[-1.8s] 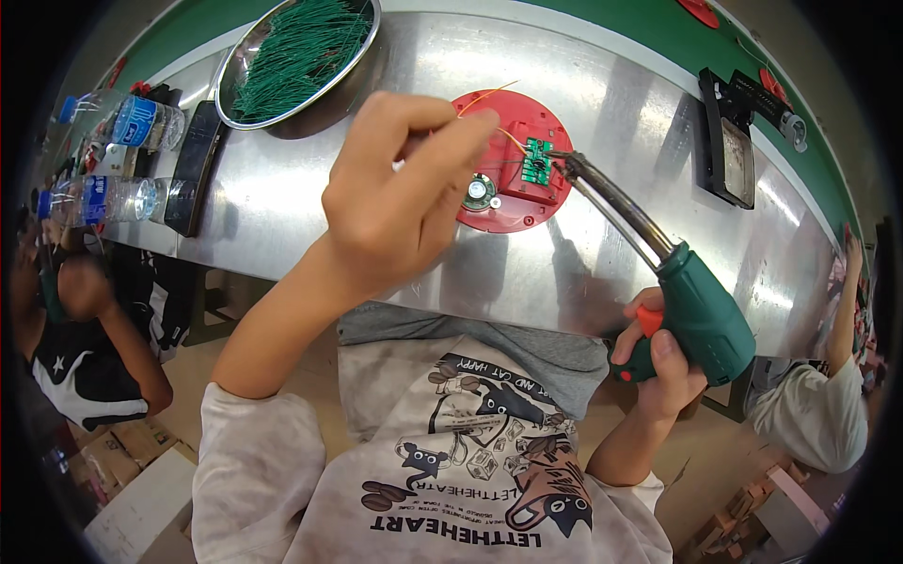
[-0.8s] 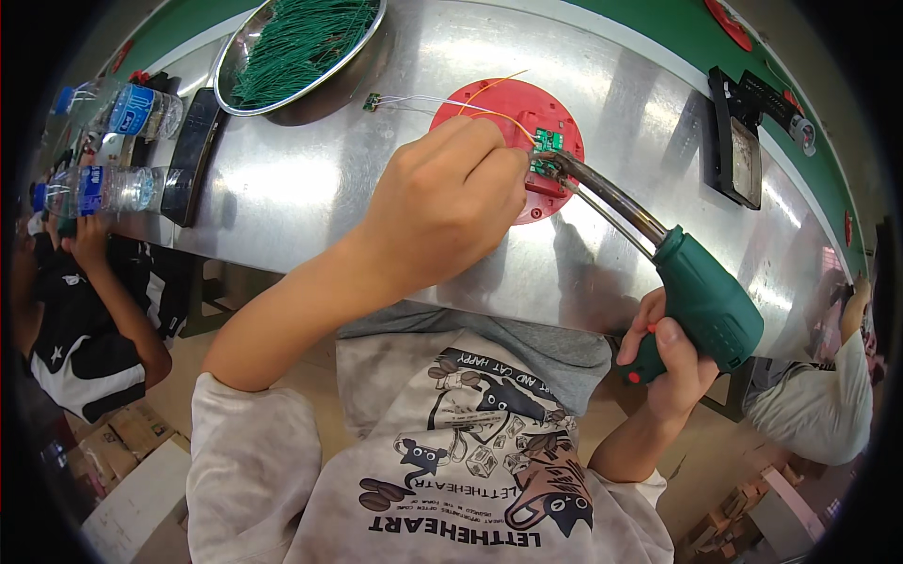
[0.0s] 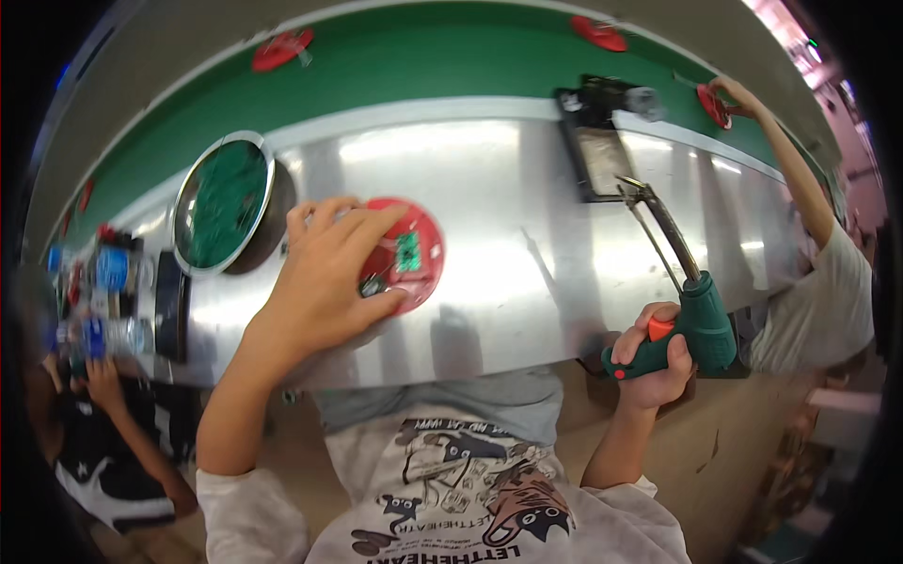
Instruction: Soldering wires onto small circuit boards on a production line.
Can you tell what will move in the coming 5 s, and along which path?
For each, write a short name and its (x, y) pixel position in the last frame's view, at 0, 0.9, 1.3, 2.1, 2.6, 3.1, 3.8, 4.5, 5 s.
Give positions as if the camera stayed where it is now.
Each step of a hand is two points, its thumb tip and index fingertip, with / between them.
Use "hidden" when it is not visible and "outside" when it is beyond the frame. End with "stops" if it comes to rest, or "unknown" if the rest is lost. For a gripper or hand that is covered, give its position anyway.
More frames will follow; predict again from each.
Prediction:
green soldering gun: (701, 317) (715, 335) (733, 306) (746, 295) (707, 329) (586, 359) (581, 343) (600, 343) (594, 350)
red disc with circuit board: (392, 255) (498, 35) stops
red disc with circuit board: (598, 32) (611, 55) (426, 254) (405, 281) stops
thin green wire: hidden hidden hidden hidden (298, 226) (407, 285) (407, 280) (406, 280) (392, 278)
left hand: (399, 278)/(397, 209) (594, 49)/(600, 40) (381, 230)/(414, 234) (271, 171)/(275, 165) (283, 243)/(282, 221) (394, 294)/(392, 287) (393, 292)/(394, 284) (393, 294)/(389, 297) (379, 294)/(374, 272)
right hand: (682, 340)/(661, 309) (699, 335)/(683, 309) (721, 305)/(701, 288) (736, 294)/(717, 278) (682, 356)/(660, 319) (551, 394)/(548, 350) (549, 388)/(545, 351) (569, 384)/(568, 334) (563, 389)/(560, 339)

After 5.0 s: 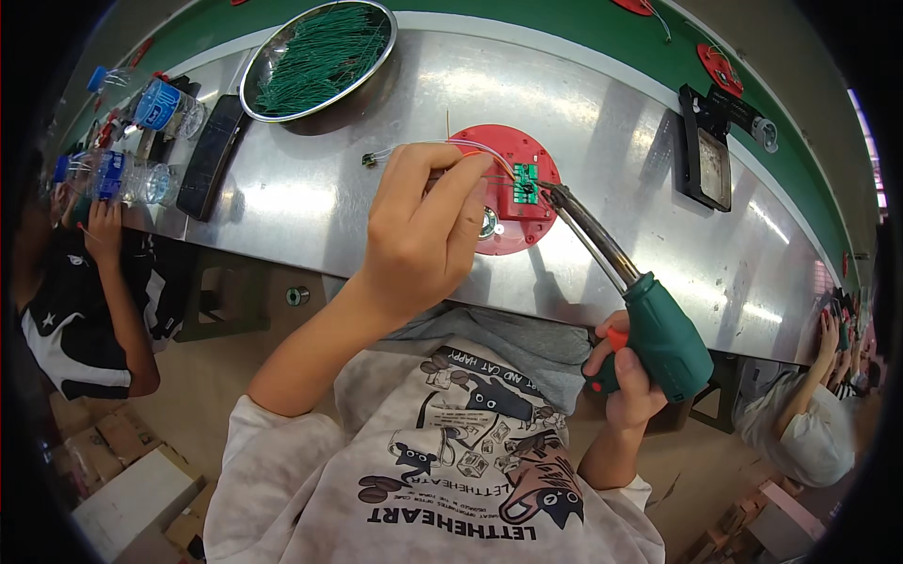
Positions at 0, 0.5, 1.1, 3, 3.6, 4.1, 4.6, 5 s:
green soldering gun: (660, 324) (647, 317) (666, 310) (760, 344) (774, 342) (774, 341) (775, 341) (732, 359)
red disc with circuit board: (634, 6) (634, 6) (634, 6) (609, 96) (495, 210) stops
thin green wire: hidden hidden hidden hidden hidden (349, 48) (336, 17) (461, 154)
left hand: (475, 189)/(482, 163) (489, 205)/(505, 185) (491, 204)/(503, 186) (557, 79)/(562, 77) (399, 104)/(418, 88) (342, 54)/(340, 50) (329, 24)/(331, 22) (435, 150)/(440, 135)
right hand: (623, 352)/(628, 303) (605, 346)/(618, 302) (626, 340)/(631, 290) (748, 345)/(738, 322) (765, 340)/(750, 319) (764, 339)/(750, 320) (764, 339)/(750, 318) (706, 374)/(700, 335)

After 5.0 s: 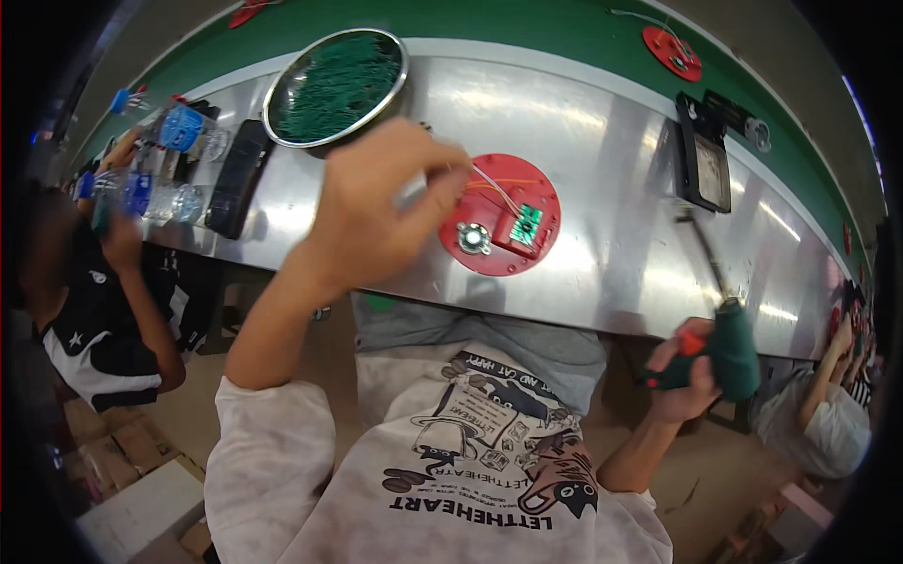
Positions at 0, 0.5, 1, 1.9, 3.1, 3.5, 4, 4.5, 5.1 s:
green soldering gun: (731, 343) (644, 339) (653, 326) (663, 330) (656, 329) (658, 323) (692, 331) (744, 327) (752, 337)
red disc with circuit board: (498, 214) (498, 214) (498, 214) (498, 214) (498, 214) (498, 214) (498, 214) (531, 209) (583, 2)
red disc with circuit board: outside outside outside outside outside outside outside outside (646, 25)
thin green wire: (470, 169) (517, 223) (516, 220) (498, 222) (509, 224) (509, 224) (509, 225) hidden hidden
left hand: (448, 166)/(451, 154) (497, 227)/(505, 218) (504, 227)/(506, 220) (476, 214)/(479, 202) (492, 225)/(495, 221) (495, 228)/(496, 220) (494, 230)/(496, 221) (518, 222)/(556, 165) (648, 34)/(627, 14)
right hand: (706, 358)/(699, 323) (610, 371)/(612, 325) (622, 357)/(619, 324) (631, 360)/(636, 308) (625, 359)/(625, 313) (629, 357)/(622, 323) (664, 359)/(662, 310) (723, 344)/(721, 304) (737, 340)/(726, 317)

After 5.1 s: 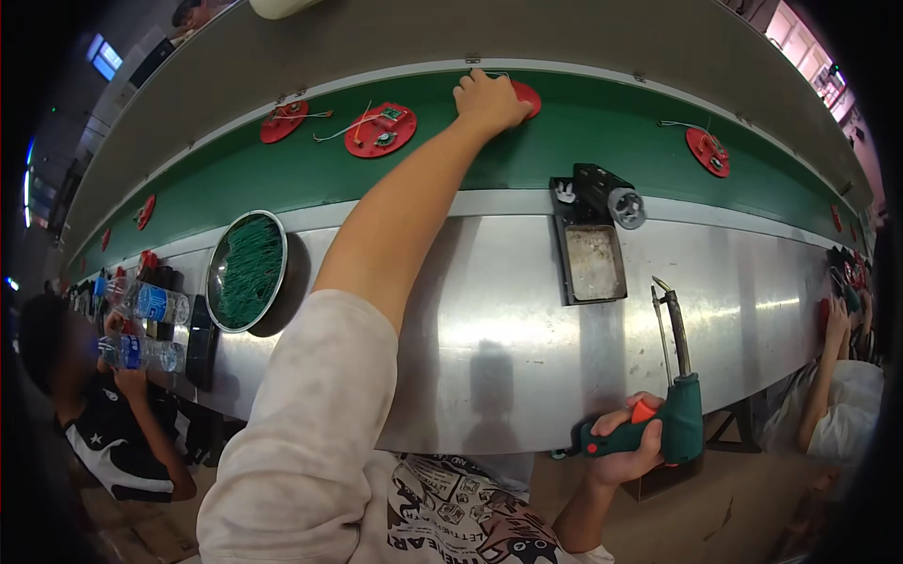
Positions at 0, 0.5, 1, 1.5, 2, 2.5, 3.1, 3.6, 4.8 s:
green soldering gun: (681, 412) (687, 403) (684, 406) (681, 410) (667, 415) (526, 453) (527, 450) (531, 448) (535, 450)
red disc with circuit board: (514, 102) (391, 346) (361, 381) stops
thin green wire: hidden hidden hidden hidden (254, 276) (379, 373) stops
left hand: (526, 106)/(503, 91) (373, 324)/(385, 331) (352, 342)/(342, 305) (262, 256)/(262, 255) (255, 284)/(251, 277) (370, 375)/(366, 371) (377, 376)/(375, 370) (375, 372)/(375, 368) (366, 389)/(370, 375)
right hand: (659, 423)/(648, 398) (667, 414)/(650, 390) (670, 410)/(649, 388) (668, 414)/(646, 393) (642, 431)/(628, 403) (495, 479)/(505, 431) (498, 479)/(507, 434) (501, 476)/(511, 434) (503, 477)/(518, 426)

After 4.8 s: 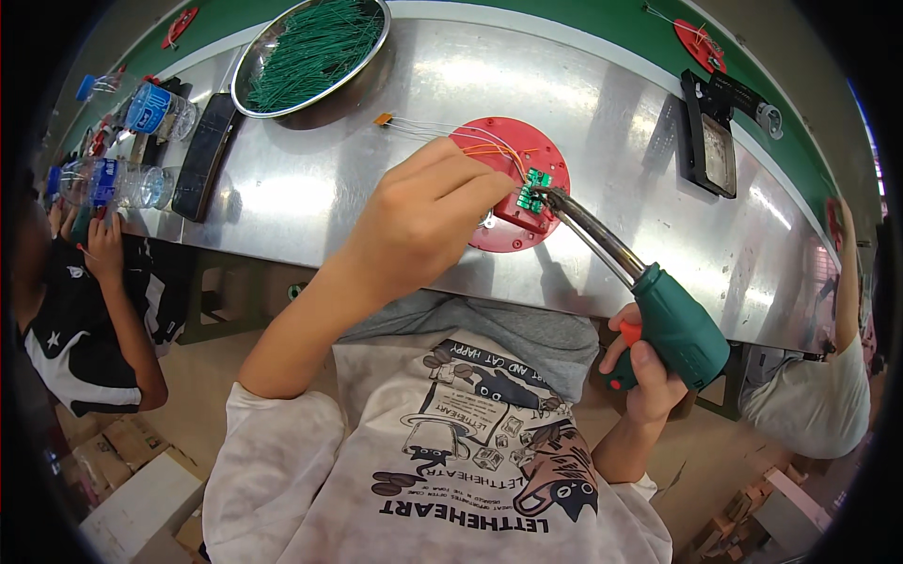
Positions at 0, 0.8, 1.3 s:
green soldering gun: (674, 316) (668, 312) (719, 314)
right hand: (637, 347)/(648, 288) (633, 344)/(639, 295) (689, 345)/(691, 290)

